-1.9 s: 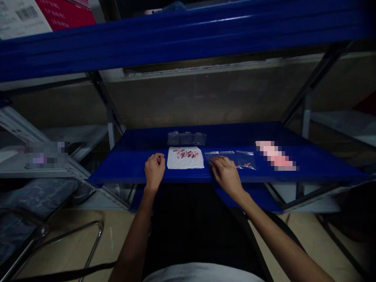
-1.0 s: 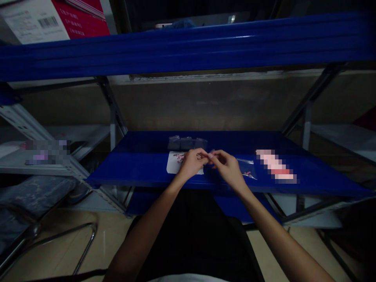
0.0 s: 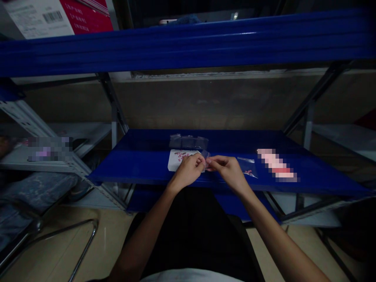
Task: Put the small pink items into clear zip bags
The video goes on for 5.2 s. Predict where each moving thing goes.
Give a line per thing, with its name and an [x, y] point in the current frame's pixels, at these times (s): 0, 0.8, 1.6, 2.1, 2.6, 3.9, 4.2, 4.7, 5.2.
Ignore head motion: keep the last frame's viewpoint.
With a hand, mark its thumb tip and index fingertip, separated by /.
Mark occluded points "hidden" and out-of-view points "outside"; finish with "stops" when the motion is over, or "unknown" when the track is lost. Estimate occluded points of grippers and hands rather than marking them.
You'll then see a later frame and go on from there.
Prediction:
small clear zip bag: [206, 159] [205, 163] [200, 159] [194, 155] [191, 155] [198, 147] [194, 144] [181, 141] [176, 140]
left hand: [204, 163]/[206, 166] [198, 159]/[196, 160] [195, 157]/[200, 152] [185, 157]/[187, 150] [191, 163]/[191, 161] [188, 156]/[188, 154] [192, 152]/[193, 154] [176, 139]/[177, 137] [171, 141]/[172, 137]
right hand: [206, 160]/[205, 163] [209, 162]/[212, 170] [205, 160]/[205, 158] [204, 154]/[205, 155] [201, 154]/[197, 158] [200, 153]/[200, 151] [195, 151]/[198, 149] [189, 144]/[190, 140] [181, 142]/[180, 138]

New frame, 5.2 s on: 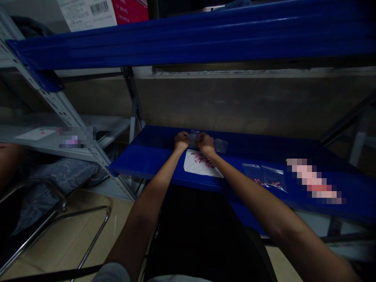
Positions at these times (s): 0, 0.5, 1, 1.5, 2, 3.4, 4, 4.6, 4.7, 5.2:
small clear zip bag: hidden hidden [251, 173] [248, 173] [238, 172] [229, 171] [228, 169] [224, 163] [222, 165] [209, 151]
left hand: [188, 140]/[189, 136] [188, 141]/[189, 138] [243, 163]/[243, 160] [239, 163]/[243, 164] [234, 163]/[234, 165] [229, 170]/[227, 170] [225, 166]/[231, 167] [218, 167]/[223, 159] [215, 168]/[220, 159] [193, 152]/[196, 148]
right hand: [198, 142]/[196, 138] [198, 142]/[198, 139] [253, 169]/[250, 169] [262, 174]/[260, 174] [240, 165]/[242, 169] [230, 166]/[229, 173] [230, 166]/[230, 174] [228, 169]/[228, 165] [229, 168]/[229, 166] [217, 152]/[219, 154]

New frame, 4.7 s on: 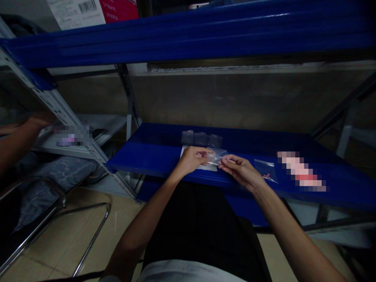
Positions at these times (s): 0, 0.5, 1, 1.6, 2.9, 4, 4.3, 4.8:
small clear zip bag: [216, 158] [203, 146] [194, 151] [196, 152] [205, 140] [203, 136] stops
left hand: [208, 161]/[214, 153] [189, 147]/[191, 143] [190, 159]/[191, 157] [192, 160]/[191, 158] [202, 148]/[200, 148] [198, 135]/[202, 135] [223, 139]/[228, 137] [257, 161]/[261, 162]
right hand: [222, 161]/[222, 159] [210, 146]/[213, 148] [202, 149]/[203, 154] [203, 150]/[198, 151] [205, 147]/[205, 147] [205, 138]/[208, 130] [229, 143]/[228, 140] [265, 169]/[266, 172]

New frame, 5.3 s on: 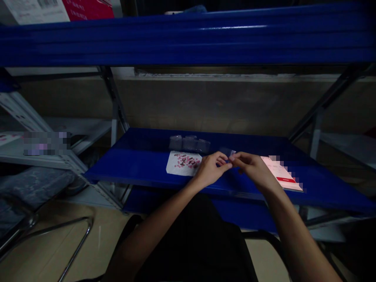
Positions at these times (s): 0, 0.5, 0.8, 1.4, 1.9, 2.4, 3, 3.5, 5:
small clear zip bag: [228, 156] [206, 160] [206, 165] [205, 165] [204, 164] [200, 162] [196, 143] [193, 146] [201, 143]
left hand: [233, 166]/[230, 162] [210, 168]/[214, 163] [209, 166]/[213, 164] [201, 162]/[205, 158] [202, 165]/[199, 165] [198, 161]/[194, 156] [187, 145]/[187, 141] [189, 154]/[193, 149] [196, 152]/[195, 147]
right hand: [229, 158]/[230, 161] [208, 162]/[211, 167] [206, 163]/[210, 169] [211, 163]/[211, 170] [208, 161]/[215, 169] [207, 161]/[204, 160] [204, 142]/[206, 144] [199, 146]/[200, 149] [206, 141]/[209, 139]

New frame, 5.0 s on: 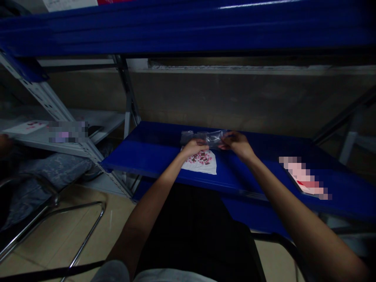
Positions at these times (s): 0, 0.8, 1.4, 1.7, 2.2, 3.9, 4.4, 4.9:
left hand: [209, 148]/[208, 144] [210, 138]/[207, 132] [207, 139]/[211, 136] [211, 142]/[213, 142] [178, 146]/[181, 145] [171, 150]/[174, 150] [179, 143]/[179, 144] [183, 138]/[183, 138]
right hand: [220, 138]/[224, 136] [218, 135]/[225, 131] [221, 139]/[218, 136] [223, 144]/[219, 142] [236, 157]/[235, 154] unknown

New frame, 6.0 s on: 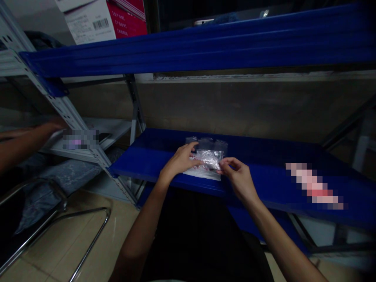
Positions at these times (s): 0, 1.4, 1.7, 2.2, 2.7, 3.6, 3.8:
small clear zip bag: [208, 159] [198, 165] [196, 168] [197, 169] [197, 169] stops
left hand: [204, 165]/[202, 146] [203, 173]/[203, 158] [205, 175]/[206, 162] [208, 174]/[210, 164] [206, 172]/[209, 163] [203, 169]/[203, 159] [205, 171]/[205, 161]
right hand: [219, 162]/[220, 164] [215, 170]/[214, 172] [216, 164]/[216, 165] [206, 162]/[205, 164] [205, 161]/[203, 162] [211, 168]/[209, 170] [212, 164]/[210, 166]

